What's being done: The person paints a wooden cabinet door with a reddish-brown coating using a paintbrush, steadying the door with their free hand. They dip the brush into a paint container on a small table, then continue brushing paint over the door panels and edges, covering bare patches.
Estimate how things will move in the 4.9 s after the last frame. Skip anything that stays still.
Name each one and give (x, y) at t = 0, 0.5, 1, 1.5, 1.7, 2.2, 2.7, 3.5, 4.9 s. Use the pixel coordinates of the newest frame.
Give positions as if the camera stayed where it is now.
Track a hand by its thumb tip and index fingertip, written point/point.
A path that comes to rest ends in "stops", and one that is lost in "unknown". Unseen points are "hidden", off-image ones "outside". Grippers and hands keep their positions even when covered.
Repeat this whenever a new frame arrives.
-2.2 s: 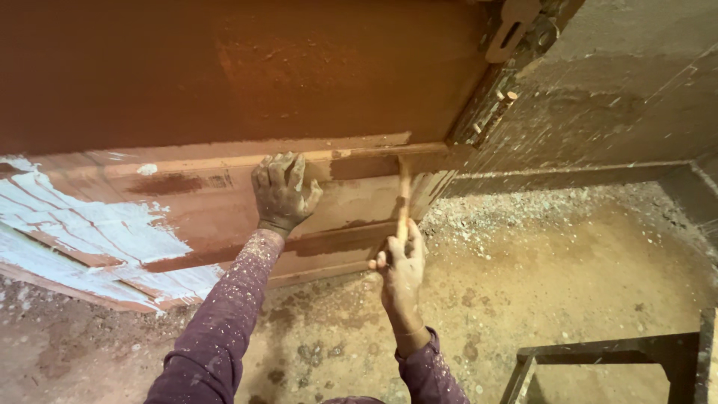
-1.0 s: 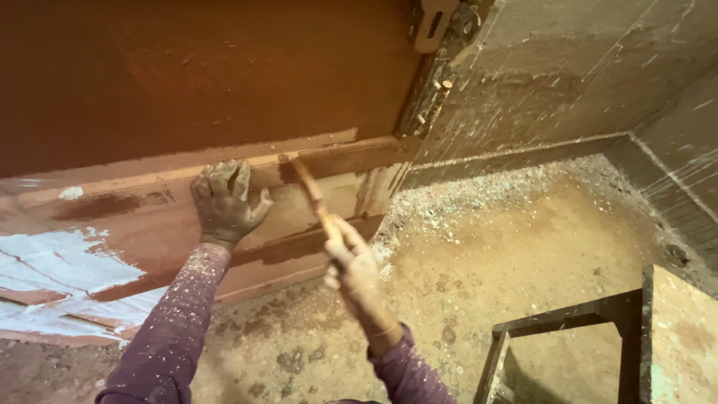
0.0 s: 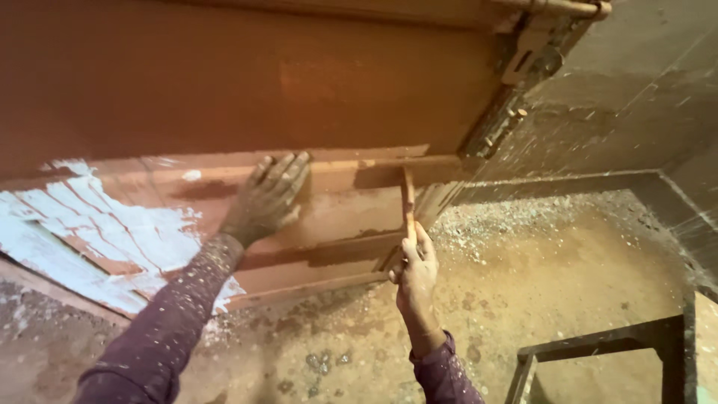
wooden-handled paintbrush: (409, 211) (410, 216) (387, 217) (393, 211) (420, 212) (405, 210) (372, 218) (373, 216) (394, 215)
left hand: (326, 200)/(332, 140) (336, 195)/(334, 140) (335, 180)/(338, 138) (320, 173)/(327, 142) (319, 173)/(326, 141) (326, 182)/(333, 141) (307, 196)/(320, 142) (326, 198)/(314, 139) (332, 198)/(314, 138)
right hand: (403, 230)/(409, 209) (401, 239)/(406, 220) (384, 240)/(386, 221) (397, 244)/(398, 227) (405, 244)/(414, 222) (398, 242)/(405, 221) (372, 245)/(375, 222) (369, 252)/(379, 230) (384, 243)/(392, 223)

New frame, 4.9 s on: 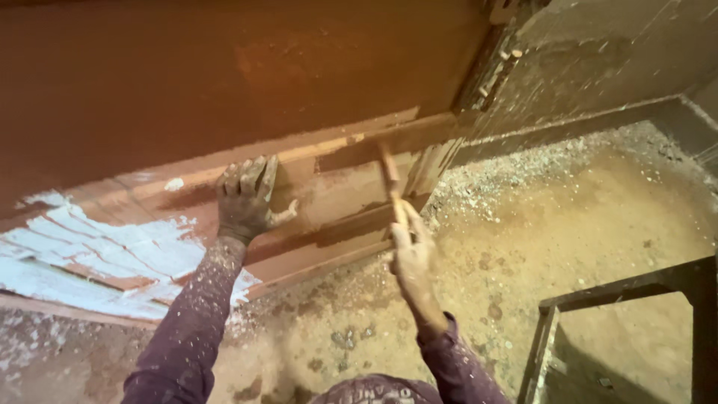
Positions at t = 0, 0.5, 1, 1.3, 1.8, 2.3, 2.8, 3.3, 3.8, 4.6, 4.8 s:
wooden-handled paintbrush: (394, 189) (363, 193) (372, 188) (378, 189) (359, 185) (374, 178) (367, 182) (375, 169) (372, 167) (428, 156) (411, 171)
right hand: (387, 219)/(392, 196) (372, 233)/(376, 210) (374, 231)/(379, 201) (378, 232)/(382, 203) (370, 237)/(369, 204) (383, 224)/(386, 197) (384, 226)/(385, 200) (390, 211)/(394, 190) (390, 202)/(395, 185) (435, 189)/(440, 175) (417, 205)/(420, 191)

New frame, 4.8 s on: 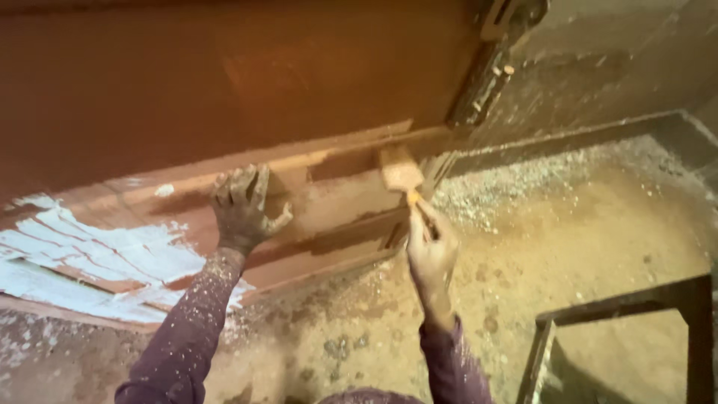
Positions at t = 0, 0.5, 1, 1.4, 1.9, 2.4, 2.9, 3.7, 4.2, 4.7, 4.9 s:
wooden-handled paintbrush: (405, 182) (344, 194) (343, 194) (338, 194) (346, 182) (360, 170) (351, 178) (348, 190) (360, 182) (364, 184) (349, 233)
right hand: (410, 216)/(413, 202) (355, 234)/(362, 215) (349, 239)/(352, 218) (345, 240)/(343, 220) (365, 238)/(356, 212) (372, 233)/(367, 208) (368, 234)/(359, 209) (369, 240)/(361, 214) (375, 242)/(370, 215) (378, 240)/(375, 212) (374, 255)/(357, 225)

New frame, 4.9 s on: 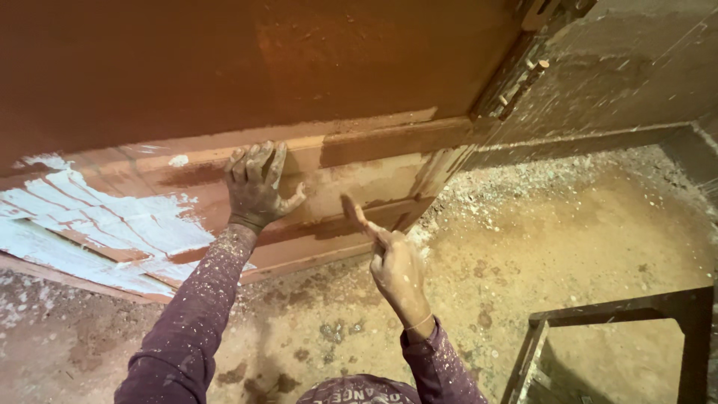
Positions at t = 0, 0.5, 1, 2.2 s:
wooden-handled paintbrush: (361, 219) (367, 204) (377, 192) (387, 184)
right hand: (385, 244)/(370, 211) (387, 237)/(377, 203) (392, 231)/(386, 206) (407, 229)/(403, 199)

